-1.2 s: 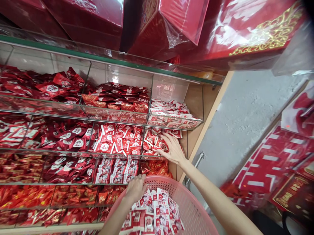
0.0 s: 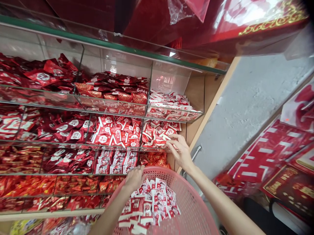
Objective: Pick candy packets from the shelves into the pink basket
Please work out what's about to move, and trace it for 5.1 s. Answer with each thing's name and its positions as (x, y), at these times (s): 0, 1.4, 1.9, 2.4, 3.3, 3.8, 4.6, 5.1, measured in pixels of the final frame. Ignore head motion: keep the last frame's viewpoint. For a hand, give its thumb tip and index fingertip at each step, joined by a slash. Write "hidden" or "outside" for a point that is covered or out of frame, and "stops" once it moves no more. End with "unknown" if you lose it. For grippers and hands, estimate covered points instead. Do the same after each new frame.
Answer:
pink plastic basket: (161, 206) (163, 214) (162, 211) (161, 207) (162, 205) (162, 211) stops
red and white candy packet: (166, 139) outside hidden hidden hidden hidden hidden hidden
red and white candy packet: hidden hidden hidden hidden (166, 139) (166, 155) outside outside
right hand: (169, 144)/(165, 144) (150, 231)/(153, 234) unknown

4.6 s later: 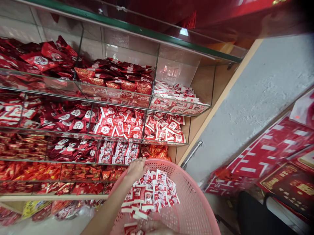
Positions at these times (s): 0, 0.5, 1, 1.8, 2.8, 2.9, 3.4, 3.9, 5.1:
pink plastic basket: (163, 201) (163, 200) (161, 193) (160, 191) (162, 199) (162, 203) (162, 209) (162, 209) (160, 191)
red and white candy packet: (132, 229) (128, 224) hidden hidden hidden hidden hidden hidden hidden
red and white candy packet: hidden hidden hidden (162, 127) (149, 185) (147, 206) outside outside hidden

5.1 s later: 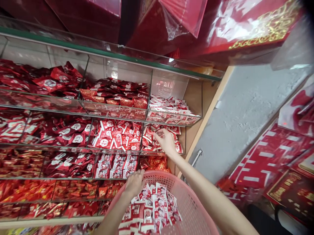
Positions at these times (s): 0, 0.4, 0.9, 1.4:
red and white candy packet: (157, 134) (158, 134) (165, 145) (152, 187)
right hand: (155, 134)/(156, 134) (156, 130)/(156, 134) (167, 141)/(166, 140) (164, 181)/(160, 178)

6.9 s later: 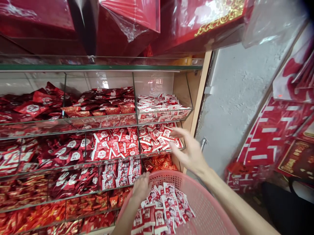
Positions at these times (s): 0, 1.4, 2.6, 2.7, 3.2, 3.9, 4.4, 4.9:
pink plastic basket: (173, 206) (177, 226) (163, 189) (163, 188) (161, 193) (163, 200) (170, 207) (177, 220)
red and white candy packet: hidden hidden hidden hidden (147, 141) (150, 137) (156, 161) (153, 224)
right hand: (167, 143)/(164, 133) (163, 221)/(167, 227) (148, 152)/(144, 149) (146, 149)/(144, 147) (144, 146)/(143, 143) (149, 140)/(152, 140) (160, 160)/(155, 159) (155, 226)/(156, 225)

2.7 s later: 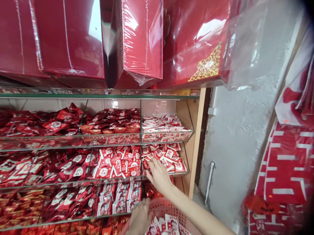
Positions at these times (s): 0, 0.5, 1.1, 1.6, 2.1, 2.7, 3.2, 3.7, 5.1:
pink plastic basket: (166, 222) (163, 229) outside outside outside outside outside outside hidden
red and white candy packet: hidden (150, 161) (154, 157) (158, 184) outside outside hidden hidden hidden
red and white candy packet: hidden hidden hidden hidden hidden hidden hidden (158, 162) (153, 204)
right hand: (148, 170)/(147, 167) (147, 166)/(146, 163) (153, 160)/(155, 160) (162, 183)/(158, 182) outside outside (156, 200)/(157, 207) (156, 165)/(161, 174) (160, 196)/(161, 199)

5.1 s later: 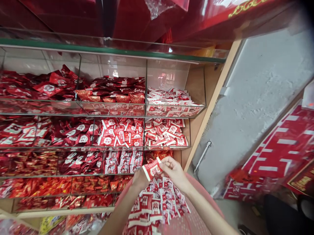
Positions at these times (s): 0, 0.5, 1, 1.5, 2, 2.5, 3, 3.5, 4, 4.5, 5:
pink plastic basket: hidden (172, 214) (173, 214) (172, 212) (172, 212) (172, 209) (168, 204) (165, 199) (169, 210) (172, 215) (172, 218)
red and white candy packet: (153, 169) (155, 183) (151, 192) (151, 199) (147, 201) (144, 203) hidden hidden hidden hidden hidden
red and white candy packet: hidden hidden hidden hidden hidden hidden hidden (159, 130) (159, 162) (161, 203) outside
right hand: (160, 163)/(161, 165) (160, 177)/(160, 177) (156, 194)/(153, 186) (153, 198)/(153, 195) (148, 205)/(148, 193) (145, 211)/(145, 195) (159, 155)/(159, 153) (157, 130)/(158, 128) (159, 159)/(161, 162) (157, 200)/(163, 201) outside/(164, 234)

